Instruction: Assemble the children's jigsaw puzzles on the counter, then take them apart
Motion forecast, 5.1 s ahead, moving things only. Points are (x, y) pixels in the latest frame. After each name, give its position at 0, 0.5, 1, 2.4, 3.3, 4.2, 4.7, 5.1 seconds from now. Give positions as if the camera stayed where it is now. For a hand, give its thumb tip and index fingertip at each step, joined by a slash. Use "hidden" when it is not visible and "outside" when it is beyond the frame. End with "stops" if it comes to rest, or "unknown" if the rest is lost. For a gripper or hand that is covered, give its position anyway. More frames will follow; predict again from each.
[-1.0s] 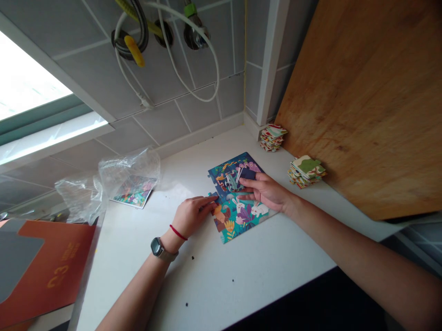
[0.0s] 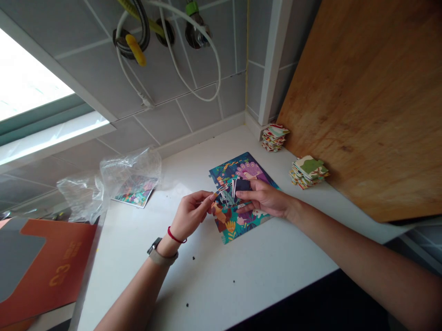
handful of stacked puzzle pieces: (235, 189) (238, 182) (240, 182) (240, 181) (237, 186) (241, 178) stops
blue puzzle piece with orange moon: hidden hidden hidden hidden hidden (211, 186) (201, 179) (204, 179)
left hand: (217, 196)/(218, 200) (205, 185)/(206, 191) (212, 192)/(214, 186) (213, 197)/(216, 187) (223, 196)/(225, 191) (211, 186)/(205, 185) (197, 175)/(194, 178) (201, 180)/(199, 181)
right hand: (235, 195)/(232, 191) (237, 186)/(235, 182) (238, 185)/(236, 180) (237, 185)/(236, 180) (237, 192)/(233, 186) (239, 182)/(237, 178) stops

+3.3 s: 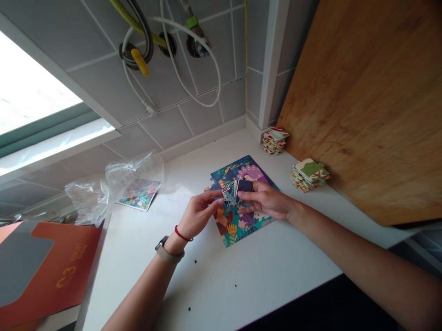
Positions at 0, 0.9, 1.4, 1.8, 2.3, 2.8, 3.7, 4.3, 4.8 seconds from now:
handful of stacked puzzle pieces: (238, 189) (242, 182) (241, 182) (241, 182) (241, 183) (241, 183) (238, 188) (241, 183) (240, 182)
blue puzzle piece with orange moon: hidden (212, 189) (203, 182) (205, 182) stops
teal patterned puzzle piece: hidden hidden hidden hidden hidden hidden (225, 190) (197, 183) (196, 203)
left hand: (224, 199)/(226, 194) (212, 190)/(206, 189) (199, 179)/(196, 181) (203, 183)/(201, 184) (206, 187)/(209, 182) (200, 191)/(210, 184) (224, 194)/(226, 189) (197, 184)/(194, 177) (198, 200)/(193, 200)
right hand: (237, 195)/(234, 189) (239, 186)/(238, 182) (239, 187)/(238, 182) (238, 187)/(237, 182) (239, 186)/(237, 182) (239, 186)/(238, 182) (238, 195)/(233, 189) (239, 189)/(236, 183) (238, 188)/(238, 182)

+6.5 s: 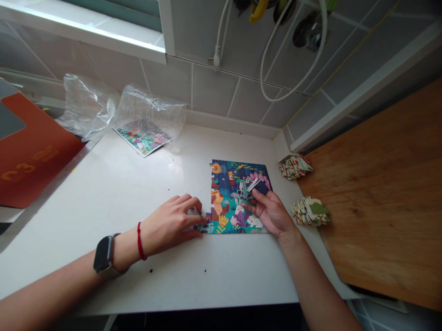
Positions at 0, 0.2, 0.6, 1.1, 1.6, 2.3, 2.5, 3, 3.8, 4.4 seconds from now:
handful of stacked puzzle pieces: (255, 188) (255, 187) (255, 187) (248, 193) (231, 206) (236, 200) (242, 195) stops
reddish-brown puzzle piece: hidden hidden hidden hidden (214, 208) (206, 197) (201, 200) (205, 206) stops
left hand: (202, 233)/(207, 223) (201, 232)/(208, 222) (199, 232)/(210, 223) (198, 203)/(203, 202) (212, 214)/(215, 213) (204, 200)/(205, 188) (198, 200)/(198, 194) (201, 201)/(198, 202) (199, 215)/(205, 211) (192, 194)/(200, 194)
right hand: (253, 191)/(253, 187) (252, 191)/(253, 188) (252, 191)/(253, 189) (247, 197)/(245, 191) (228, 212)/(224, 204) (233, 204)/(232, 198) (239, 199)/(240, 195) stops

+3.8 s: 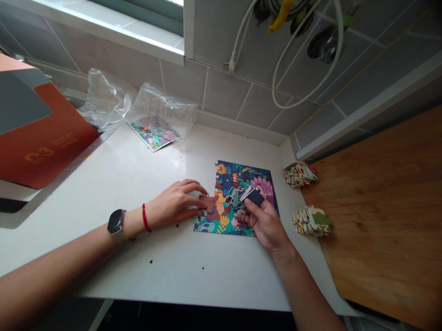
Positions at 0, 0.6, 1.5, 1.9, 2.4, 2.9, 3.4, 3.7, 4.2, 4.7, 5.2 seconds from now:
handful of stacked puzzle pieces: (247, 196) (248, 196) (244, 200) (246, 196) (248, 196) (247, 196) (245, 198) (240, 202) (244, 197) (239, 202) (244, 198)
reddish-brown puzzle piece: hidden hidden (218, 190) (206, 183) (209, 187) stops
dark green leafy puzzle piece: hidden hidden hidden hidden hidden hidden hidden hidden hidden (223, 202) (210, 181)
left hand: (201, 212)/(207, 209) (197, 191)/(204, 192) (216, 189)/(209, 189) (205, 179)/(197, 182) (206, 180)/(202, 177) (206, 192)/(207, 193) (214, 193)/(218, 191) (222, 205)/(224, 205) (220, 199)/(221, 192) (225, 203)/(218, 200) (210, 177)/(208, 178)
right hand: (245, 200)/(246, 196) (246, 201)/(245, 195) (240, 204)/(237, 198) (244, 200)/(243, 195) (245, 199)/(244, 193) (246, 199)/(245, 195) (242, 201)/(242, 198) (237, 207)/(234, 198) (247, 197)/(239, 195) (238, 203)/(234, 196) (245, 199)/(243, 195)

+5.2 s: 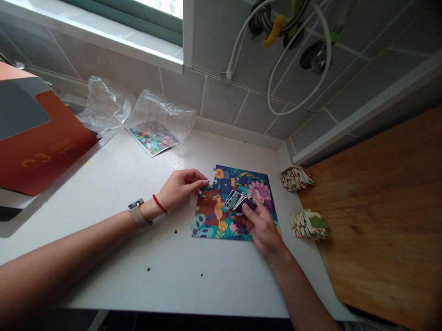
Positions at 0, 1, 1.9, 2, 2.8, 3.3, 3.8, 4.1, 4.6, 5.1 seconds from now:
dark blue puzzle piece: hidden hidden hidden hidden hidden hidden hidden hidden (223, 199) (212, 170)
teal leaf-patterned puzzle piece: hidden hidden hidden hidden hidden hidden hidden hidden (229, 205) (236, 199)
left hand: (208, 182)/(206, 183) (209, 185)/(213, 184) (209, 196)/(216, 186) (208, 196)/(216, 185) (207, 196)/(214, 185) (204, 195)/(213, 184) (203, 186)/(206, 186) (224, 203)/(227, 197) (222, 201)/(223, 192) (213, 167)/(206, 165)

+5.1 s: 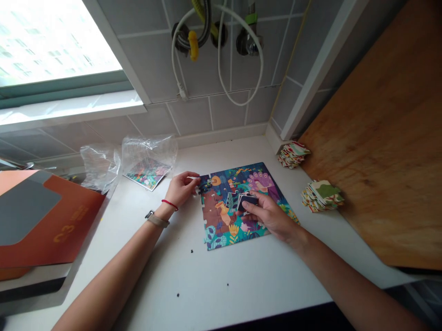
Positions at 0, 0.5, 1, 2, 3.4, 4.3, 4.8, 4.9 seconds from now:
teal leaf-patterned puzzle piece: (232, 200) (231, 201) (231, 203) (231, 203) (198, 242) stops
left hand: (203, 178)/(199, 178) (201, 175)/(200, 176) (199, 173)/(199, 175) (209, 185)/(213, 182) (196, 237)/(197, 239) (199, 250)/(205, 239) stops

